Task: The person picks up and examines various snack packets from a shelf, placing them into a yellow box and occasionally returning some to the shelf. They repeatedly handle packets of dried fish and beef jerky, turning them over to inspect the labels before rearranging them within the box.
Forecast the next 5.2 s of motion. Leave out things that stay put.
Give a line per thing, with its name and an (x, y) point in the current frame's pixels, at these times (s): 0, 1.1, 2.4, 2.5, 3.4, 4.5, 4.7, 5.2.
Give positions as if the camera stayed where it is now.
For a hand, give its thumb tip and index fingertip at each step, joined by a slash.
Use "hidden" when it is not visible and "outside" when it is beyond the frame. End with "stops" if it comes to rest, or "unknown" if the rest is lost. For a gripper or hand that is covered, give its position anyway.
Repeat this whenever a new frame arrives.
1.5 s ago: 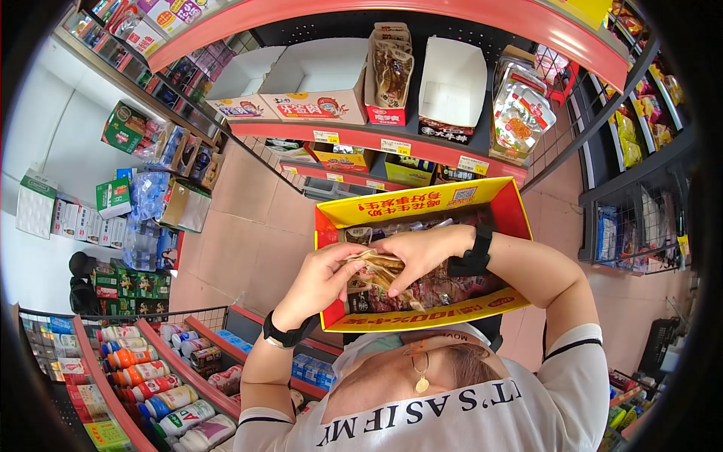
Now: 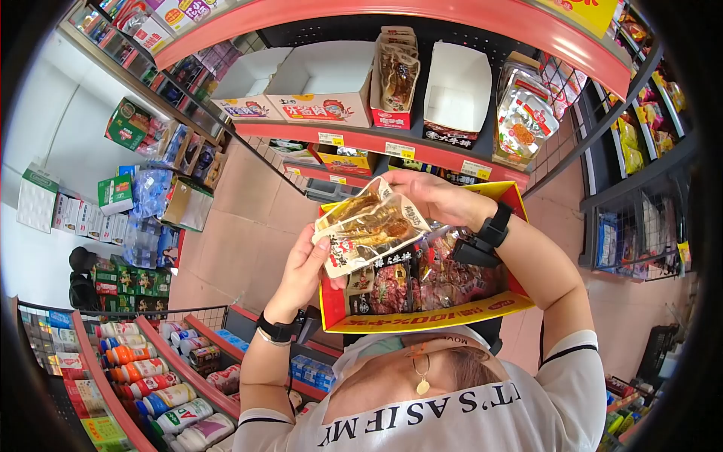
bunch of beige dried fish packets: (369, 226) (363, 225) (375, 240) (374, 238) (380, 238) (394, 68) (395, 84) (390, 81)
left hand: (326, 238)/(337, 227) (327, 240)/(334, 218) (365, 263)/(355, 233) (364, 265)/(356, 232) (352, 257)/(359, 250) (365, 273)/(372, 257) (365, 273)/(372, 257) (334, 266)/(341, 254)
right hand: (405, 183)/(375, 186) (395, 226)/(377, 184) (393, 232)/(386, 215) (391, 228)/(388, 216) (389, 221)/(375, 202) (407, 41)/(403, 19) (395, 59)/(374, 42) (393, 72)/(386, 63)

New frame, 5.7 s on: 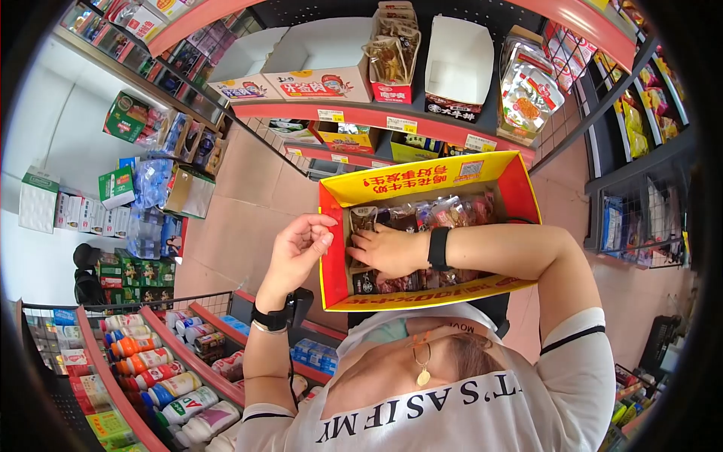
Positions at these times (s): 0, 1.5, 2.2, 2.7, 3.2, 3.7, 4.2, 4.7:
single dried fish packet: (363, 234) (347, 203) (384, 60) stops
black steak snack packets: (398, 277) (398, 277) (398, 277) (398, 277) (398, 258) (417, 238) (356, 217) (383, 237)
left hand: (331, 237)/(333, 224) (320, 221)/(345, 218) (353, 244)/(359, 229) (353, 241)/(359, 228) (354, 243)/(358, 227) (342, 235)/(326, 195) (303, 223)/(303, 204) (341, 243)/(336, 212)
right hand: (373, 272)/(358, 251) (366, 208)/(355, 195) (391, 69)/(396, 65) (390, 111)/(406, 103) (406, 259)/(422, 240) (401, 214)/(410, 207) (390, 220)/(387, 222) (412, 226)/(411, 218)

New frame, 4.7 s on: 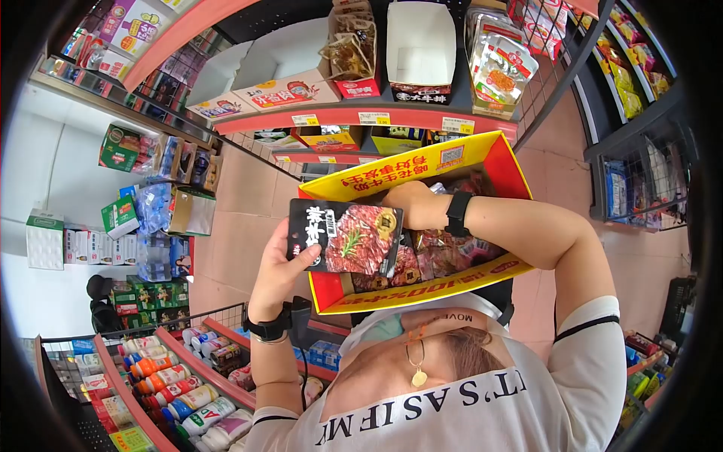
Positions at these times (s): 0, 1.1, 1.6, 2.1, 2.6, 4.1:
black steak snack packets: (346, 237) (352, 264) (354, 257) (367, 125) (425, 22) (422, 39)
left hand: (318, 246)/(310, 216) (326, 251)/(330, 242) (329, 254)/(335, 240) (334, 260)/(325, 221) (348, 279)/(353, 260) (343, 263)/(336, 255)
right hand: (398, 219)/(396, 211) (353, 232)/(361, 230) (357, 266)/(359, 241) (387, 107)/(390, 108) (445, 3)/(455, 10) (370, 241)/(367, 222)

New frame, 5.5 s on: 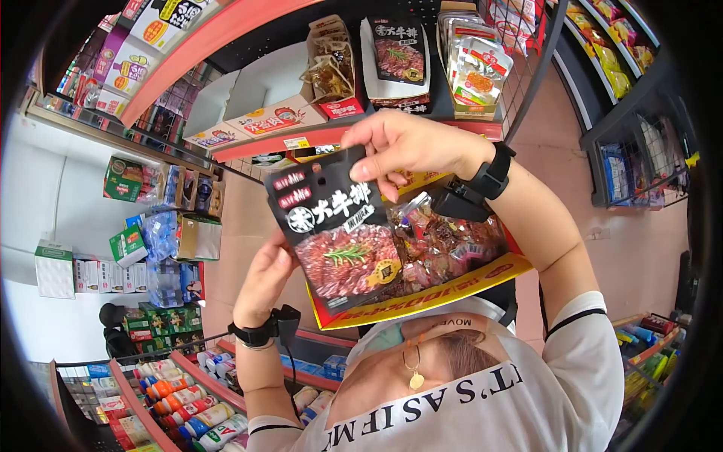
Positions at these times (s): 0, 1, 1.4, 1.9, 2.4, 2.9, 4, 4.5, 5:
black steak snack packets: (336, 229) (365, 156) (363, 157) (366, 158) (363, 167) (368, 159) (372, 112) (403, 47) (401, 64)
left hand: (284, 252)/(302, 223) (315, 154)/(363, 143) (325, 159)/(358, 151) (368, 180)/(371, 164) (361, 180)/(365, 164) (355, 171)/(358, 157) (340, 167)/(346, 158) (344, 173)/(348, 157) (346, 174)/(350, 159)
right hand: (355, 176)/(341, 173) (365, 100)/(359, 94) (364, 109)/(367, 110) (369, 104)/(372, 106) (359, 120)/(353, 97) (363, 125)/(362, 118) (376, 80)/(375, 75) (412, 12)/(425, 1) (402, 34)/(404, 18)

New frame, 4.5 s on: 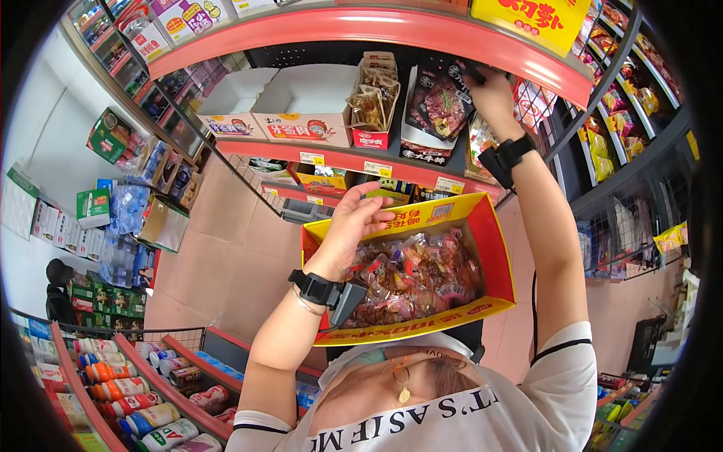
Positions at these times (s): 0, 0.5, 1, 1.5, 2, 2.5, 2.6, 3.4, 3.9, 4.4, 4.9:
black steak snack packets: (442, 103) (431, 116) stops
clear and red meat snack packet: hidden hidden (374, 272) (374, 275) (396, 258) (385, 211) (370, 203) (367, 203) (369, 202) (364, 201) (361, 201)
clear and red meat snack packet: hidden hidden hidden hidden hidden hidden hidden (395, 263) (396, 266) (401, 238) (406, 230)
left hand: (377, 198)/(378, 185) (377, 200)/(378, 187) (355, 189)/(360, 183) (357, 188)/(362, 181) (362, 184)/(376, 182) (381, 193)/(389, 188) (366, 182)/(374, 177) (362, 184)/(370, 181) (363, 183)/(371, 180) (358, 184)/(366, 180) (358, 185)/(364, 179)
right hand: (464, 77)/(474, 70) (443, 91)/(449, 77) (402, 221)/(409, 216) (388, 285)/(381, 262) (383, 245)/(388, 241) (406, 169)/(402, 177) (404, 177)/(401, 189) (407, 267)/(402, 262) (414, 272)/(406, 262) (413, 245)/(406, 238) (406, 232)/(401, 220)

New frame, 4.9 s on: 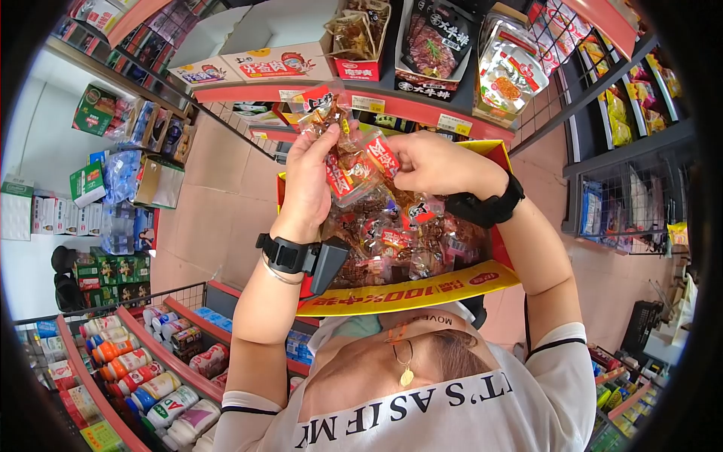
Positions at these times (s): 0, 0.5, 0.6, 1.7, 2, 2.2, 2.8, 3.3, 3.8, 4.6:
clear and red meat snack packet: (337, 145) (323, 140) (322, 140) (346, 153) (338, 146) (333, 142) (316, 130) (319, 133) (316, 133) (297, 126)
clear and red meat snack packet: (398, 179) (401, 155) (401, 155) (357, 147) (357, 146) (362, 150) (348, 140) (353, 141) (346, 139) (326, 129)
left hand: (334, 125)/(343, 116) (319, 122)/(325, 105) (318, 122)/(323, 106) (330, 118)/(357, 113) (322, 116)/(361, 117) (328, 119)/(364, 116) (336, 131)/(332, 112) (338, 131)/(336, 113) (337, 128)/(333, 112) (329, 122)/(324, 106)
right hand: (397, 182)/(392, 166) (405, 150)/(403, 145) (404, 152)/(402, 146) (380, 141)/(366, 125) (372, 166)/(362, 137) (372, 160)/(368, 135) (376, 152)/(376, 148) (376, 154)/(374, 157) (371, 148)/(376, 156) (372, 168)/(375, 177)

